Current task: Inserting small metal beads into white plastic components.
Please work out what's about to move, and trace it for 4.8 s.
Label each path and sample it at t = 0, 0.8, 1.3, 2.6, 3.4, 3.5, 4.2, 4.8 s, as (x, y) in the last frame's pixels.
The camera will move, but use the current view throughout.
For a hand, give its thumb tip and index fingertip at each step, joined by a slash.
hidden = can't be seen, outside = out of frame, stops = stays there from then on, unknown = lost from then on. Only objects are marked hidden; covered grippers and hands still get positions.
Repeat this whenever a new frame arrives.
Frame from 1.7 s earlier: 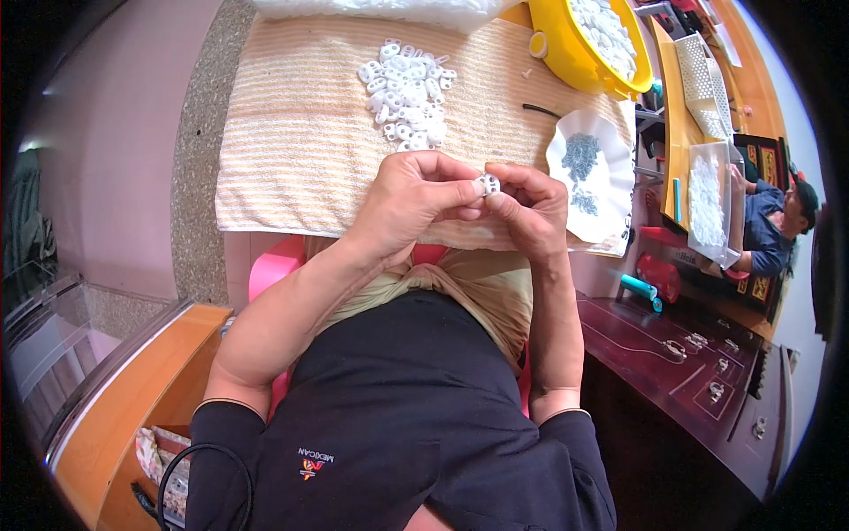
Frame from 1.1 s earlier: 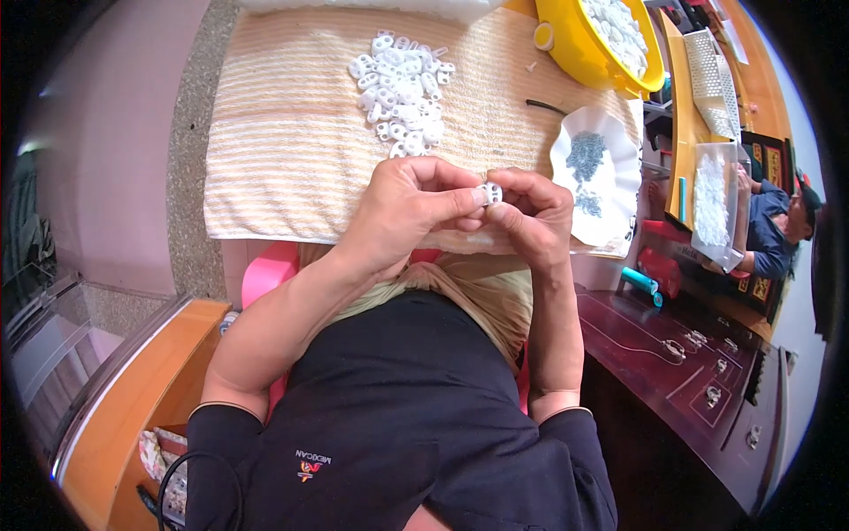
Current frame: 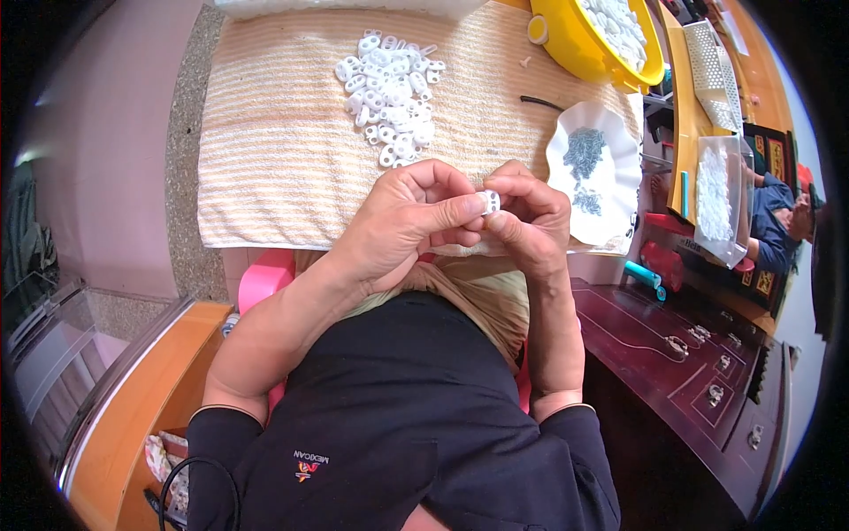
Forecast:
left hand: (475, 198)/(475, 194) (479, 207)/(477, 207) (476, 196)/(477, 201) (479, 197)/(487, 197) (475, 206)/(492, 196) (474, 208)/(492, 197) (474, 191)/(497, 181) (472, 187)/(496, 177)
right hand: (487, 219)/(486, 185) (482, 225)/(484, 192) (477, 220)/(484, 184) (480, 220)/(493, 183) (479, 222)/(496, 193) (479, 223)/(495, 194) (479, 216)/(504, 190) (475, 214)/(499, 187)

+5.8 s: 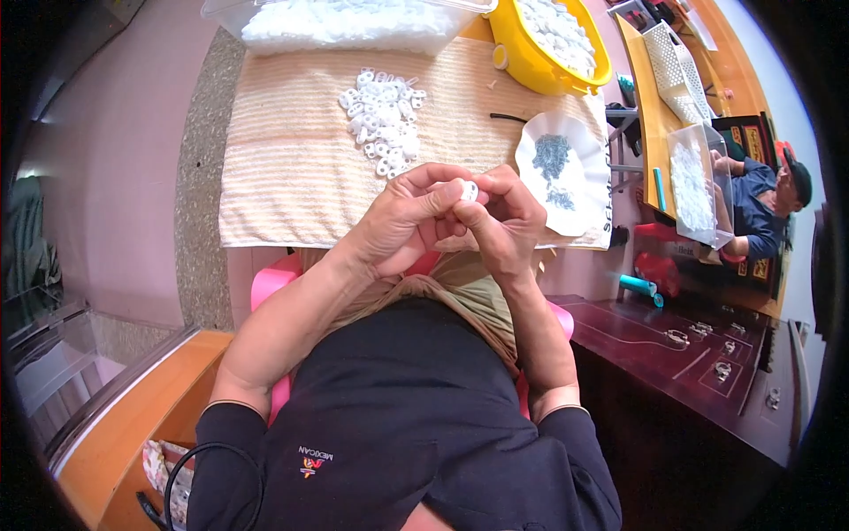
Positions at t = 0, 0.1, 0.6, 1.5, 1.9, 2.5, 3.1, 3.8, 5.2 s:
small white plastic insert: hidden hidden hidden hidden hidden (416, 100) (467, 170) (478, 204) (460, 181)
left hand: (452, 185)/(469, 176) (452, 184)/(470, 175) (447, 170)/(469, 172) (448, 170)/(467, 172) (474, 203)/(484, 195) (473, 199)/(481, 191) (461, 181)/(467, 174) (472, 203)/(476, 195) (450, 183)/(455, 177)
right hand: (457, 204)/(473, 183) (457, 204)/(474, 183) (454, 204)/(474, 179) (591, 37)/(597, 38) (471, 119)/(473, 107) (429, 105)/(426, 101) (477, 175)/(470, 164) (491, 198)/(486, 193) (475, 173)/(471, 170)

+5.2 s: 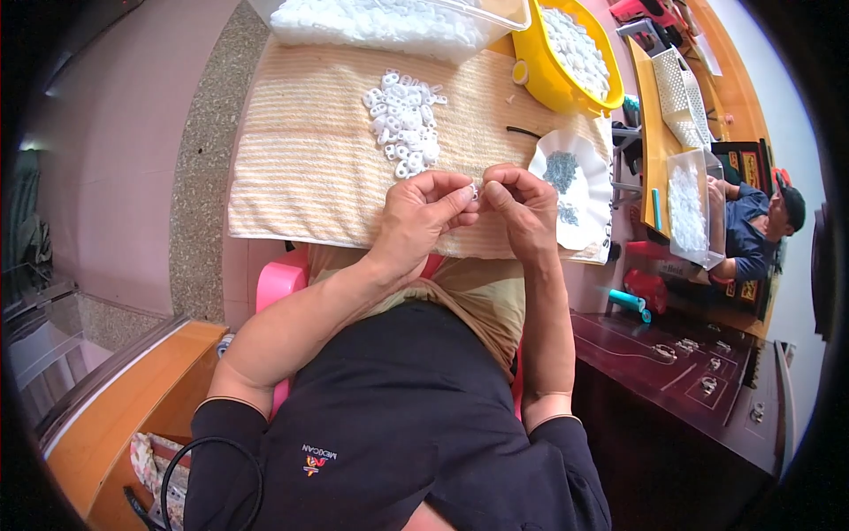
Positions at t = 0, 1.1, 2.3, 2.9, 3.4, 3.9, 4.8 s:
right hand: (489, 183)/(485, 180) (485, 194)/(480, 186) (483, 199)/(480, 196) (481, 200)/(478, 197) (487, 196)/(479, 190) (482, 197)/(475, 196) (488, 200)/(483, 189)

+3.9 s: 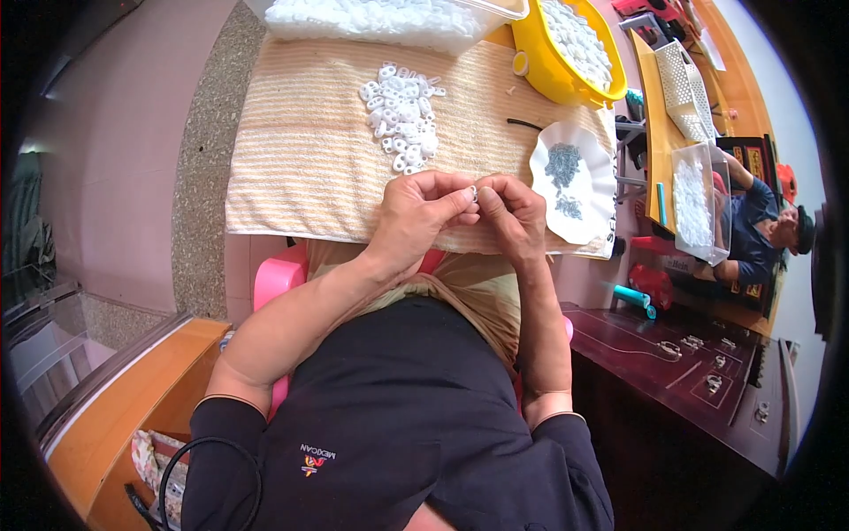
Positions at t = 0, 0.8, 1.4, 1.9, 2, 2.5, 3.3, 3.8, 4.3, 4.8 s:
small white plastic insert: (474, 194) (475, 188) (473, 191) (476, 193) (479, 193) (491, 195) (492, 200) (489, 198) (486, 195) (482, 190)
left hand: (467, 193)/(472, 186) (467, 188)/(472, 181) (467, 191)/(470, 183) (470, 194)/(473, 187) (472, 194)/(475, 187) (479, 198)/(484, 189) (483, 203)/(487, 193) (480, 202)/(485, 192) (477, 198)/(481, 189) (471, 190)/(475, 183)
right hand: (482, 190)/(475, 189) (488, 193)/(483, 182) (482, 196)/(481, 188) (487, 195)/(484, 187) (491, 196)/(487, 187) (478, 159)/(473, 152) (460, 175)/(460, 147) (472, 186)/(462, 154) (474, 185)/(472, 160) (486, 192)/(478, 157)

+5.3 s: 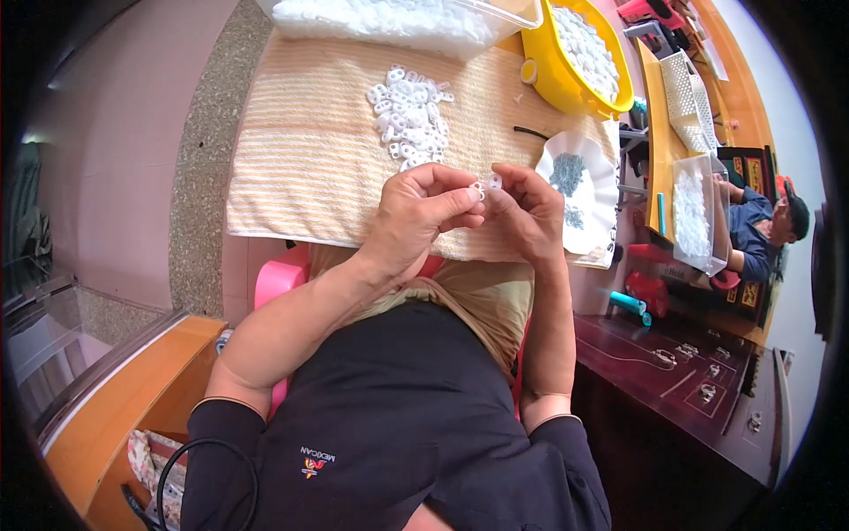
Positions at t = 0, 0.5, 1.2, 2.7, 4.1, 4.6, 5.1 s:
right hand: (492, 192)/(494, 170) (490, 197)/(490, 172) (492, 200)/(480, 184) (491, 200)/(489, 173) (490, 202)/(489, 172) (487, 203)/(486, 175) (485, 205)/(484, 176)

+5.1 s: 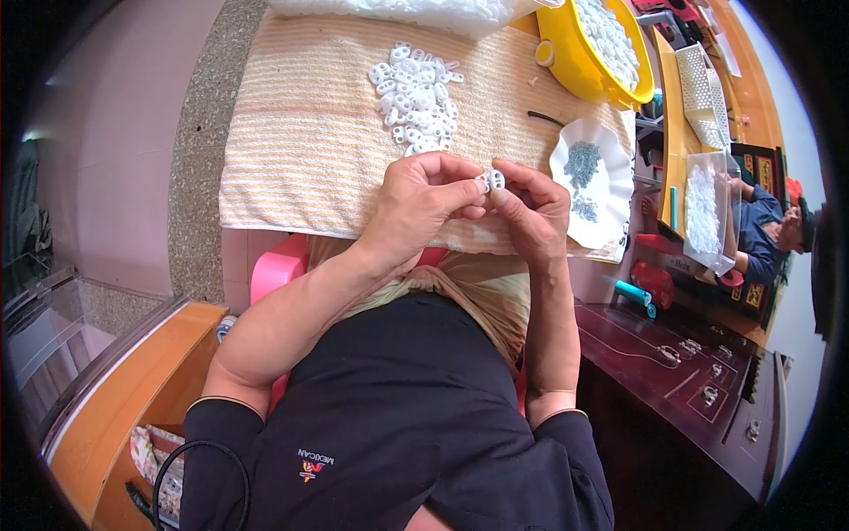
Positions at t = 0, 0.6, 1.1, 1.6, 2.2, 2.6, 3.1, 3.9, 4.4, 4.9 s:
small white plastic insert: (483, 183) (485, 183) (490, 184) (500, 189) (500, 196) (500, 191) (505, 189) (542, 171) (548, 176) (598, 159)
white plastic housing with holes: (496, 179) (494, 183) (499, 184) (505, 190) (504, 196) (503, 191) (506, 189) (542, 171) (548, 176) (598, 159)
left hand: (479, 182)/(481, 175) (482, 184)/(481, 177) (485, 184)/(484, 177) (490, 187)/(487, 187) (492, 194)/(488, 195) (488, 187)/(488, 194) (482, 174)/(492, 183) outside outside outside
right hand: (496, 194)/(495, 164) (494, 197)/(493, 166) (497, 198)/(496, 167) (503, 206)/(503, 172) (497, 215)/(501, 182) (496, 207)/(499, 177) (499, 205)/(507, 173) (541, 184)/(542, 155) (548, 188)/(547, 162) (594, 171)/(603, 150)

